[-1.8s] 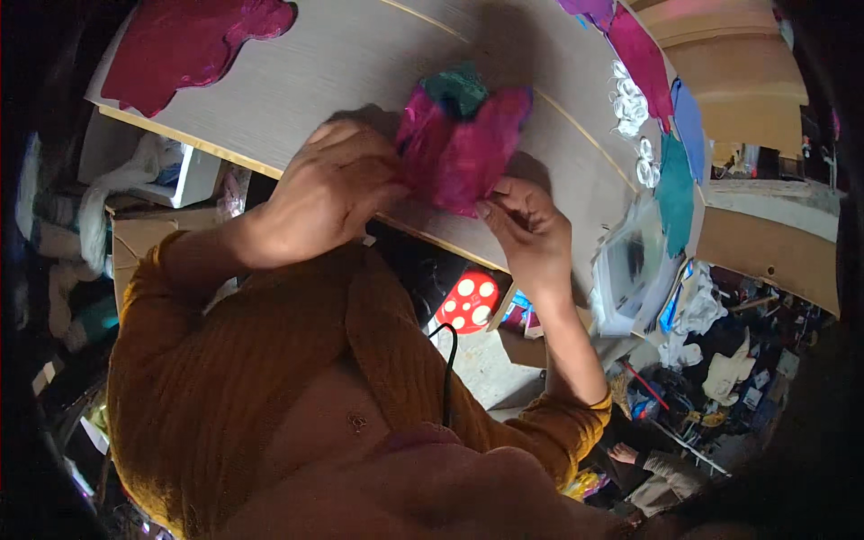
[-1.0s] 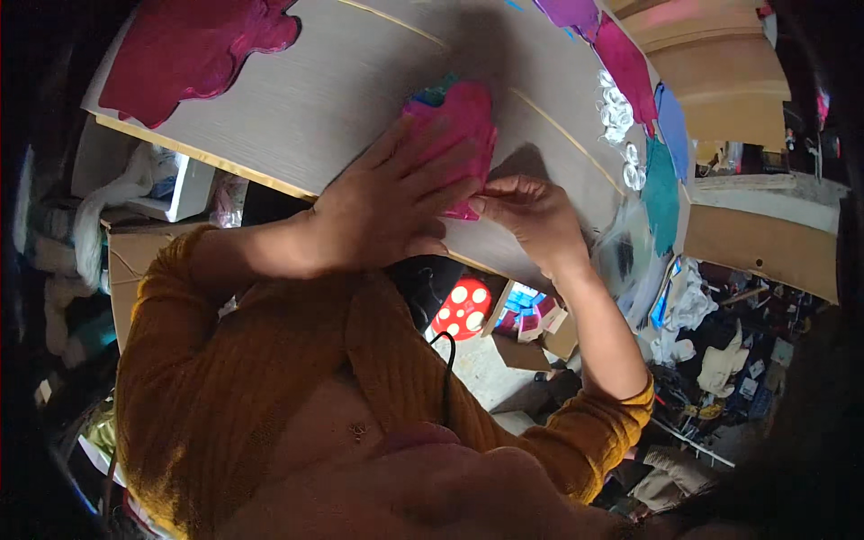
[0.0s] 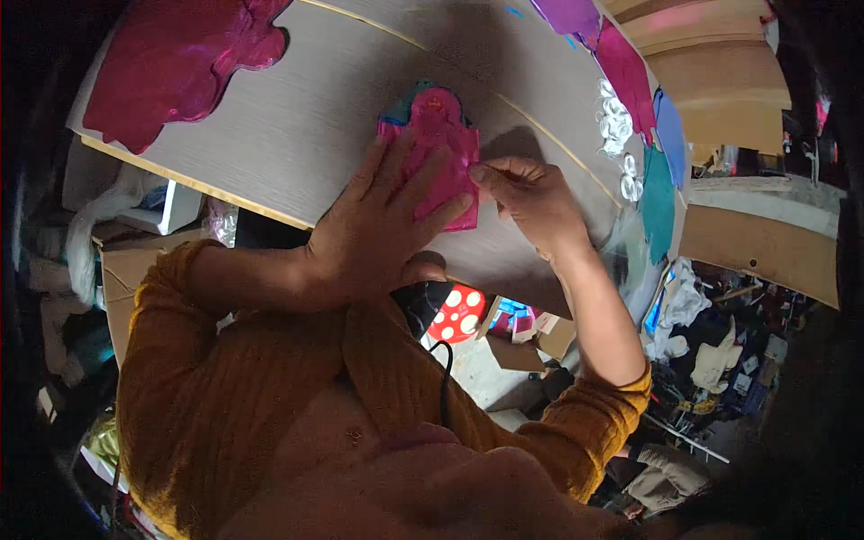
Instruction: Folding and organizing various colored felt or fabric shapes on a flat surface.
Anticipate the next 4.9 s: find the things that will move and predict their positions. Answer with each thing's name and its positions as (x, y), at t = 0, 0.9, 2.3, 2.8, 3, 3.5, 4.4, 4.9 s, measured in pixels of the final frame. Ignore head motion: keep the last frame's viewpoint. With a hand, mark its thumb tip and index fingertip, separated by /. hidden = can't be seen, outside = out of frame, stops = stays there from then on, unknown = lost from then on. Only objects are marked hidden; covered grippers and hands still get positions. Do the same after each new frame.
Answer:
magenta and teal foil balloon: (432, 162) (434, 158) (407, 164) (428, 166) (413, 157) (418, 192) (416, 207) (416, 212)
left hand: (437, 280)/(465, 196) (445, 274)/(465, 187) (406, 211)/(469, 136) (421, 161)/(469, 136) (402, 131)/(433, 99) (379, 173)/(375, 149) (337, 239)/(355, 222) (345, 249)/(353, 238)
right hand: (470, 175)/(469, 175) (474, 150)/(483, 154) (407, 241)/(447, 160) (374, 233)/(396, 200) (420, 233)/(425, 205) (435, 249)/(436, 210) (428, 280)/(427, 259) (440, 280)/(434, 274)

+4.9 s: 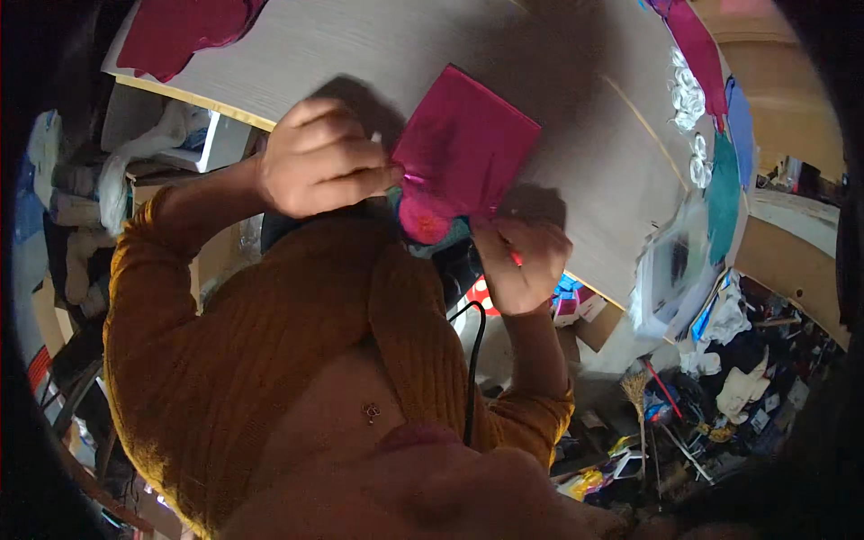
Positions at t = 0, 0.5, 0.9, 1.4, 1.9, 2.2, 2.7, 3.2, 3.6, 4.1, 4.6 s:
magenta and teal foil balloon: (460, 151) (473, 133) (478, 135) (489, 134) (502, 148) (505, 144) (498, 137) (504, 153) stops
cardboard packaging card: hidden hidden hidden hidden hidden hidden hidden hidden (721, 286) (734, 161) (464, 24)
left hand: (376, 185)/(384, 171) (399, 174)/(389, 161) (417, 161)/(403, 149) (425, 241)/(464, 219) (430, 224)/(484, 193) (437, 211)/(484, 191) (431, 208)/(483, 193) (437, 199)/(476, 182) (436, 191)/(481, 173) (432, 195)/(475, 179) (429, 206)/(476, 188)
right hand: (481, 235)/(474, 225) (493, 213)/(504, 211) (498, 201)/(511, 210) (500, 198)/(513, 207) (498, 224)/(507, 226) (492, 236)/(500, 223) (495, 194)/(507, 135) (600, 180)/(647, 127) (713, 306)/(716, 304) (684, 208)/(696, 175) (685, 147)/(688, 142)

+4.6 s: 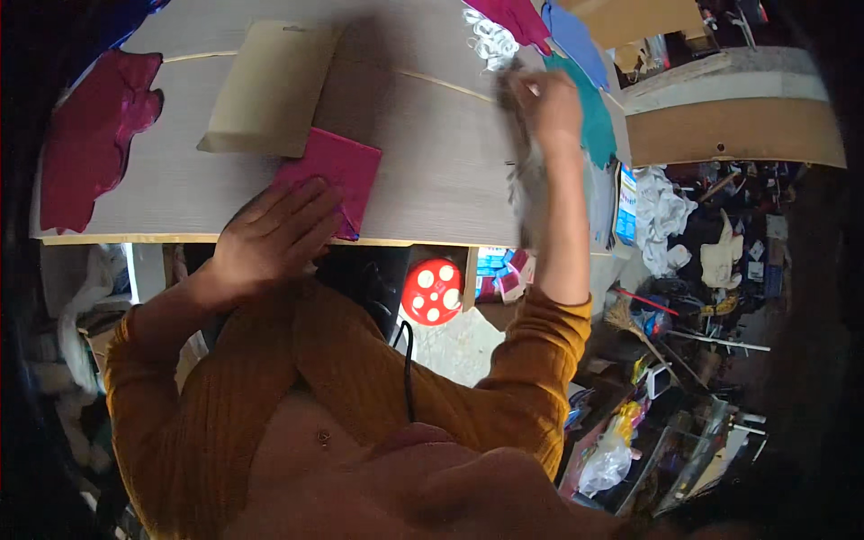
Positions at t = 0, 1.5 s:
small white ribbon coil: (532, 89) (270, 46)
right hand: (511, 86)/(513, 80) (310, 64)/(298, 43)

